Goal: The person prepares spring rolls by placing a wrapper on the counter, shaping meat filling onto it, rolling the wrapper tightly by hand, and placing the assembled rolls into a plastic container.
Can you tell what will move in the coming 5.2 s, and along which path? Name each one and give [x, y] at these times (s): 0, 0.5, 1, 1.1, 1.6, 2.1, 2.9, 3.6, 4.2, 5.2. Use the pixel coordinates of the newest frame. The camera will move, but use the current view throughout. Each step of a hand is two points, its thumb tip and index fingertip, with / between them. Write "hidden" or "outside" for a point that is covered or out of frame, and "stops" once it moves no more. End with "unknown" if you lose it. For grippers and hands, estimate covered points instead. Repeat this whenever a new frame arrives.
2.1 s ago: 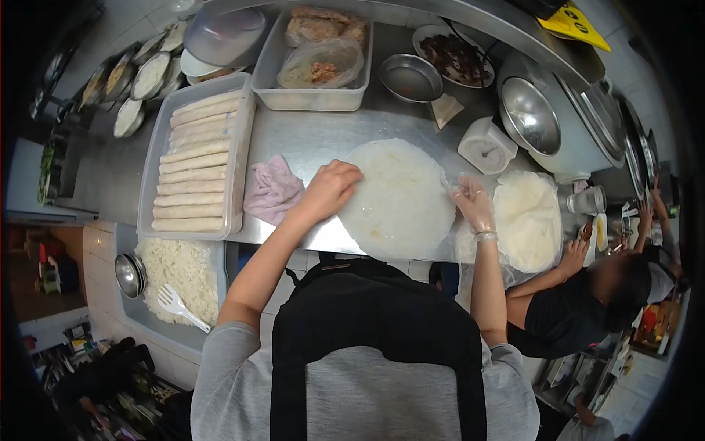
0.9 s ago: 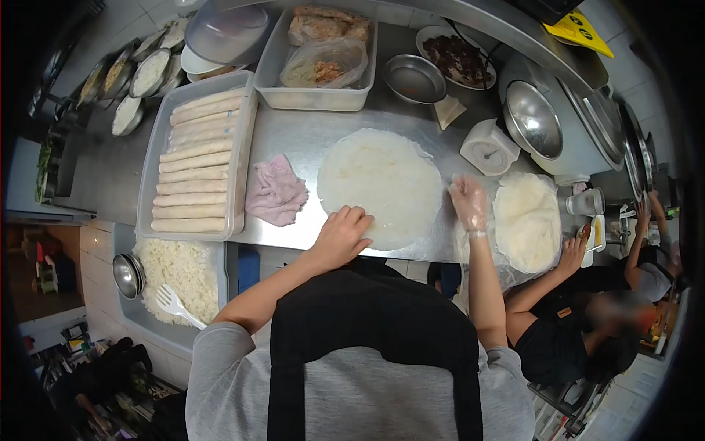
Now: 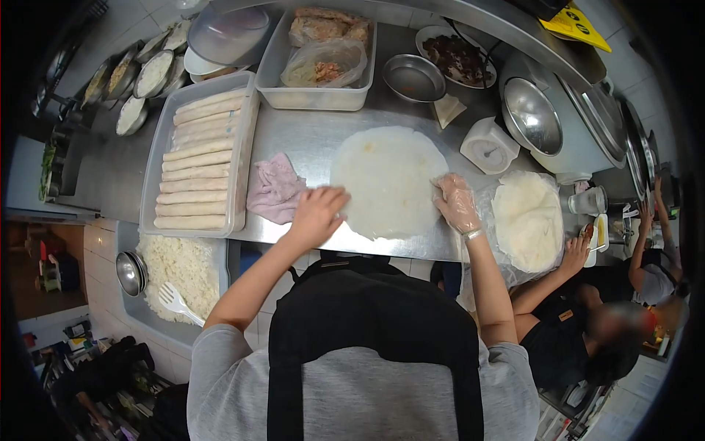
portion of pink meat filling: hidden hidden hidden hidden hidden hidden [315, 43] [340, 39] [371, 86] [524, 118]
left hand: [341, 213]/[348, 191] [345, 210]/[344, 189] [315, 173]/[313, 141] [297, 132]/[292, 100] [310, 73]/[298, 65] [307, 28]/[320, 28] [298, 24]/[321, 18] [298, 31]/[318, 26] [293, 173]/[282, 171] [283, 179]/[278, 163]
right hand: [439, 192]/[436, 182] [437, 197]/[438, 182] [342, 58]/[338, 53] [327, 59]/[327, 56] [330, 65]/[335, 62] [336, 33]/[327, 41] [310, 61]/[313, 30] [357, 22]/[347, 19] [389, 69]/[370, 65] [522, 122]/[521, 109]

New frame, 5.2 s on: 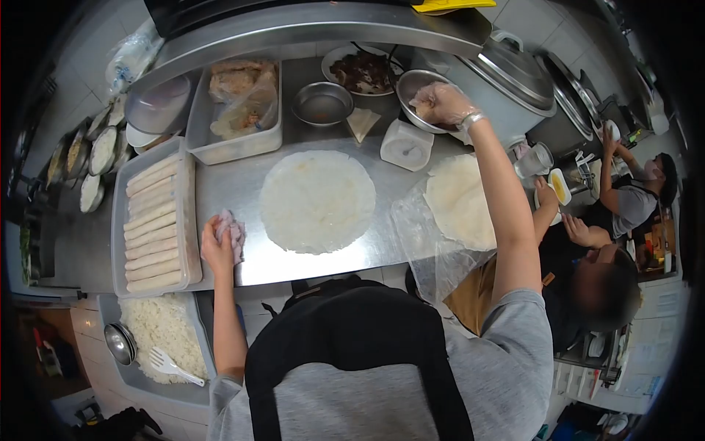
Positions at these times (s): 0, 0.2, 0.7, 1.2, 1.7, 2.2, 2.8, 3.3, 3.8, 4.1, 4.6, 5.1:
pink cloth: [229, 235] [228, 236] [228, 238] [216, 236] [214, 233] [225, 237] [231, 239] stops
right hand: [424, 109]/[422, 98] [429, 100]/[425, 91] [357, 82]/[352, 81] [250, 122]/[247, 108] [242, 107]/[242, 109] [379, 78]/[371, 61] [452, 78]/[454, 74] [443, 99]/[444, 88] [419, 110]/[416, 104] [427, 90]/[427, 87] [428, 94]/[433, 92] [428, 85]/[436, 89]

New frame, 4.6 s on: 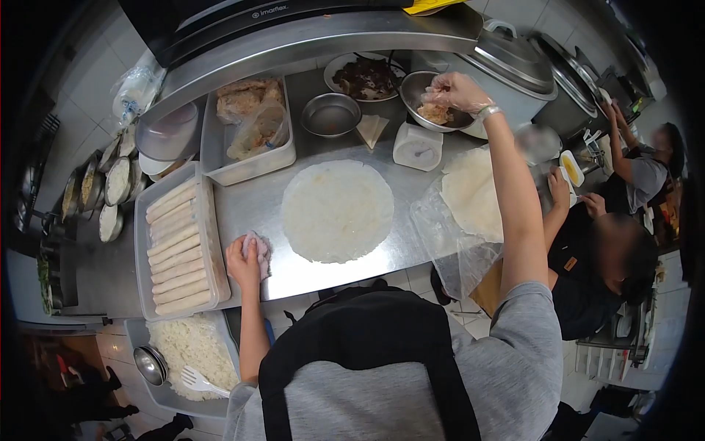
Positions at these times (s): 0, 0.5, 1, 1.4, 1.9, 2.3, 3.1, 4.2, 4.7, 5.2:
portion of pink meat filling: [434, 112] [434, 112] [434, 112] [434, 112] [434, 112] [434, 112] [434, 112] [492, 152] [475, 237] [433, 207]
left hand: [252, 238]/[246, 236] [252, 238]/[247, 236] [253, 238]/[247, 236] [249, 240]/[245, 235] [247, 242]/[240, 233] [242, 243]/[244, 229] [406, 87]/[396, 88] [415, 111]/[411, 98] [411, 98]/[401, 93] [338, 187]/[336, 176]
right hand: [431, 94]/[436, 91] [430, 85]/[439, 87] [446, 73]/[456, 78] [439, 74]/[439, 74] [252, 115]/[256, 103] [278, 117]/[278, 119] [476, 190]/[472, 192] [520, 146]/[504, 132] [494, 223]/[485, 215] [458, 188]/[437, 183]

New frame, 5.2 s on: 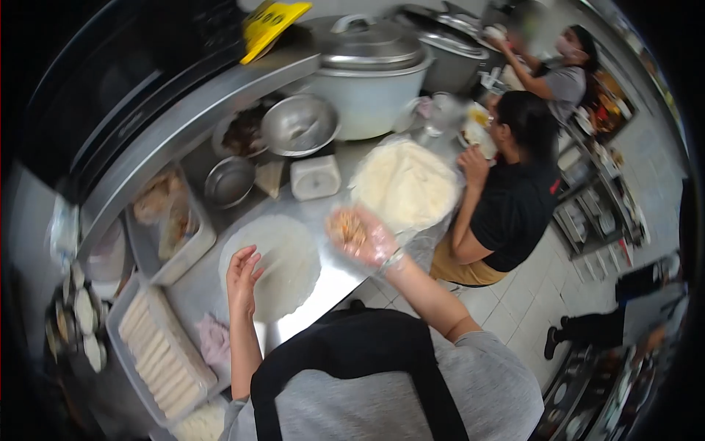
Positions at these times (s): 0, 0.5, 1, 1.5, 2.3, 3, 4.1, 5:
portion of pink meat filling: [348, 227] [316, 229] [320, 236] [323, 210] [349, 240] [349, 229] [359, 237] [338, 233]
left hand: [252, 251]/[249, 242] [229, 300]/[226, 290] [223, 311]/[220, 302] [237, 296]/[234, 285] [244, 292]/[242, 280] [255, 288]/[252, 277] [261, 288]/[259, 277] [258, 284]/[257, 273]
right hand: [361, 200]/[338, 206] [319, 206]/[296, 216] [315, 207]/[289, 219] [358, 195]/[317, 198] [362, 207]/[339, 208] [383, 202]/[352, 208] [380, 212]/[355, 215] [362, 211]/[338, 210]

